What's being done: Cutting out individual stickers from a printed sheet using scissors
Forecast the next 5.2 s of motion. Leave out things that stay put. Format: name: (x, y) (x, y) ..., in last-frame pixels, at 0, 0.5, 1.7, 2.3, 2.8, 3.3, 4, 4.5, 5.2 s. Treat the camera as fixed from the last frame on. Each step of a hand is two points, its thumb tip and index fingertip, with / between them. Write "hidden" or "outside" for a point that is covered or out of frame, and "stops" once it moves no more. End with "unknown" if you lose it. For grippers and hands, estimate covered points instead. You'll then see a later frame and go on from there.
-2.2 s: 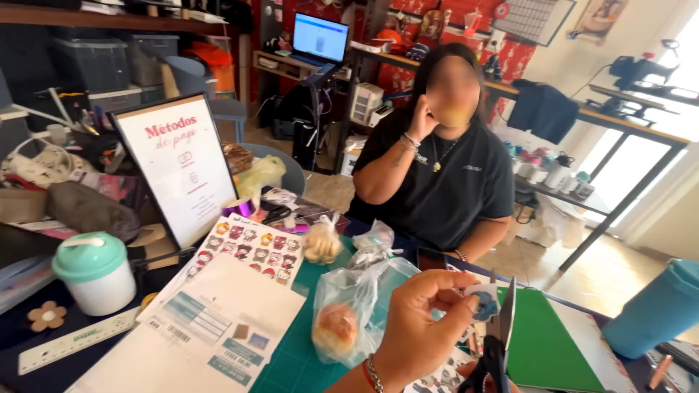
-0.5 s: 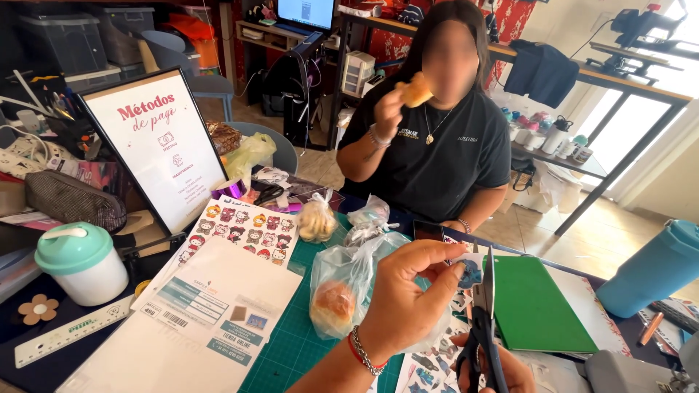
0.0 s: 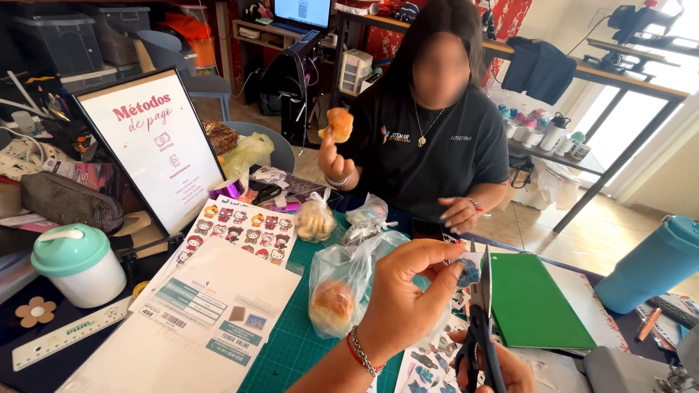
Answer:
left hand: (457, 266)/(465, 249) (458, 267)/(466, 250) (458, 267)/(465, 250) (455, 262)/(464, 254) (463, 268)/(461, 245) (466, 269)/(462, 260) (462, 271)/(459, 261) (463, 274)/(459, 264) (465, 274)/(462, 266)
right hand: (484, 385)/(451, 339) (486, 387)/(453, 340) (481, 389)/(455, 344) (486, 388)/(457, 336) (484, 388)/(453, 329) (480, 345)/(455, 334) (485, 338)/(463, 327) (482, 343)/(463, 328) (488, 346)/(460, 335)

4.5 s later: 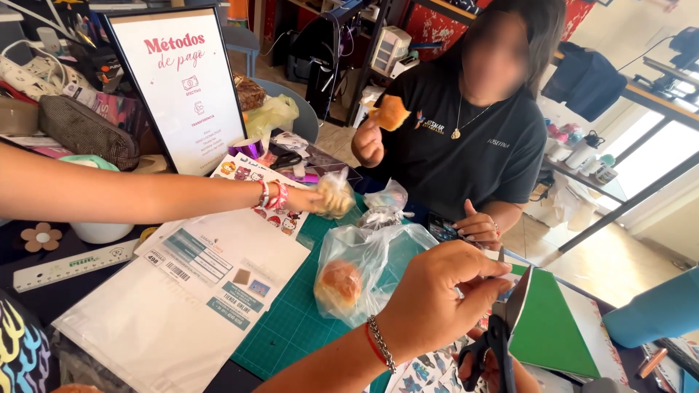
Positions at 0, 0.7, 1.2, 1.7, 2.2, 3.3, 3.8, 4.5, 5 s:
black-handled scissors: (499, 326) (502, 329) (522, 332) (528, 331) (534, 330) (513, 328) (501, 327) (515, 328) (519, 328)
small blue character sticker: (506, 286) (510, 288) (527, 293) (536, 292) (540, 297) (524, 285) (507, 277) (525, 281) (532, 290)
left hand: (508, 283)/(505, 271) (509, 284)/(509, 275) (517, 290)/(511, 287) (523, 296)/(516, 293) (526, 302)/(517, 295) (509, 279)/(500, 263) (496, 265)/(487, 251) (516, 292)/(521, 278) (523, 303)/(527, 287)
right hand: (484, 349)/(465, 331) (497, 356)/(468, 339) (505, 364)/(478, 340) unknown

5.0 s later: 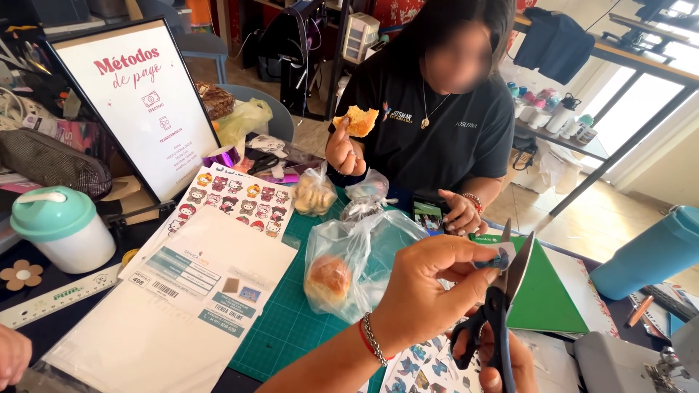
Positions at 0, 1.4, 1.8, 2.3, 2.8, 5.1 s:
left hand: (491, 272)/(493, 256) (483, 274)/(493, 257) (492, 279)/(498, 261) (498, 281)/(502, 267) (496, 277)/(493, 259) (488, 264)/(485, 247)
right hand: (489, 371)/(465, 314) (497, 374)/(462, 319) stops

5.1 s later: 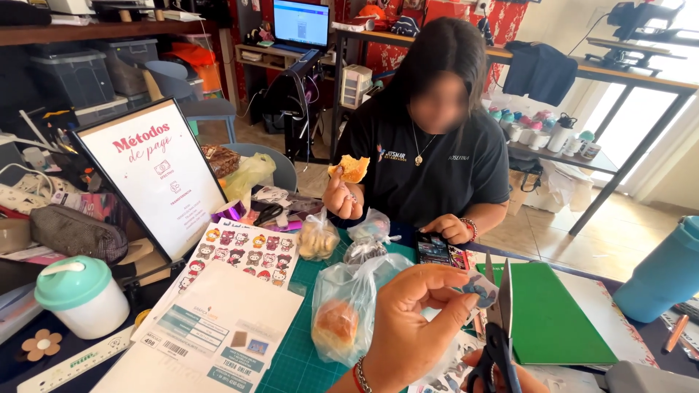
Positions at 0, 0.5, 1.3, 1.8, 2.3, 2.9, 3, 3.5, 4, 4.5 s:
black-handled scissors: hidden hidden (494, 336) (497, 333) (494, 333) (488, 335) (486, 335) (484, 336) stops
left hand: (472, 299)/(466, 282) (464, 291)/(459, 275) (471, 296)/(468, 271) (478, 305)/(478, 277) (470, 301)/(476, 272) (462, 293)/(461, 277) (460, 292)/(460, 275) (458, 296)/(466, 264) (453, 294)/(456, 255) (455, 294)/(444, 261)

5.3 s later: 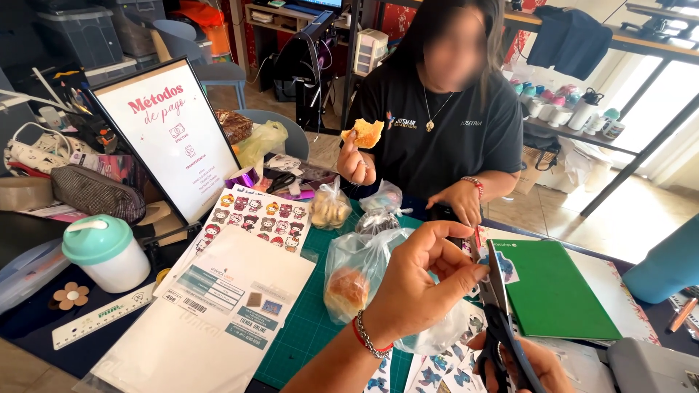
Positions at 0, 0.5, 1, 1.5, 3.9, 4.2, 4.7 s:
black-handled scissors: (496, 312) (495, 312) (500, 312) (507, 313) (521, 307) stops
left hand: (482, 271)/(471, 238) (483, 271)/(481, 238) (487, 276)/(498, 255) (494, 277)/(495, 264) (498, 274)/(488, 270) (496, 274)/(486, 268) (492, 269)/(487, 262)
right hand: (515, 371)/(470, 346) (480, 360)/(469, 343) (502, 339)/(465, 333) (507, 344)/(472, 331) (508, 333)/(482, 329) (503, 340)/(478, 333) (511, 331)/(478, 334)

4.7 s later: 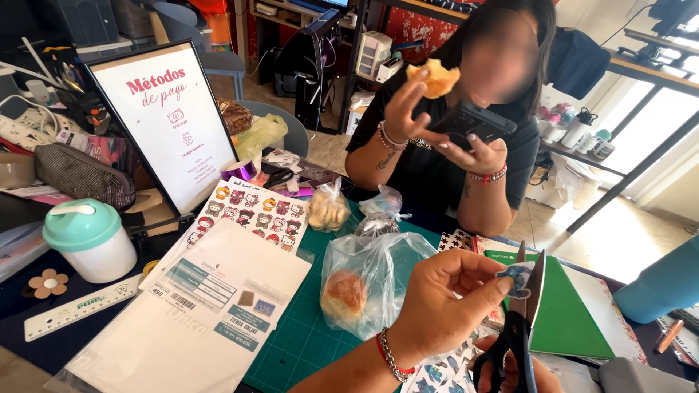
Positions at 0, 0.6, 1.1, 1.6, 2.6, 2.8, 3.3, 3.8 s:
black-handled scissors: (517, 321) (513, 319) (515, 323) (509, 326) (505, 329) stops
small blue character sticker: (518, 278) (506, 275) (514, 288) (510, 292) (505, 291) (503, 291) (513, 306) (511, 311)
left hand: (510, 282)/(503, 276) (496, 274)/(497, 261) (502, 286)/(505, 275) (502, 290)/(505, 281) (495, 286)/(500, 279) (495, 286)/(499, 278) (511, 296)/(504, 293) (511, 301)/(505, 296)
right hand: (511, 344)/(476, 345) (488, 363)/(476, 348) (501, 359)/(474, 342) (512, 357)/(473, 347) (506, 370)/(473, 355) (506, 375)/(473, 355) (508, 358)/(469, 343) (511, 354)/(471, 344)

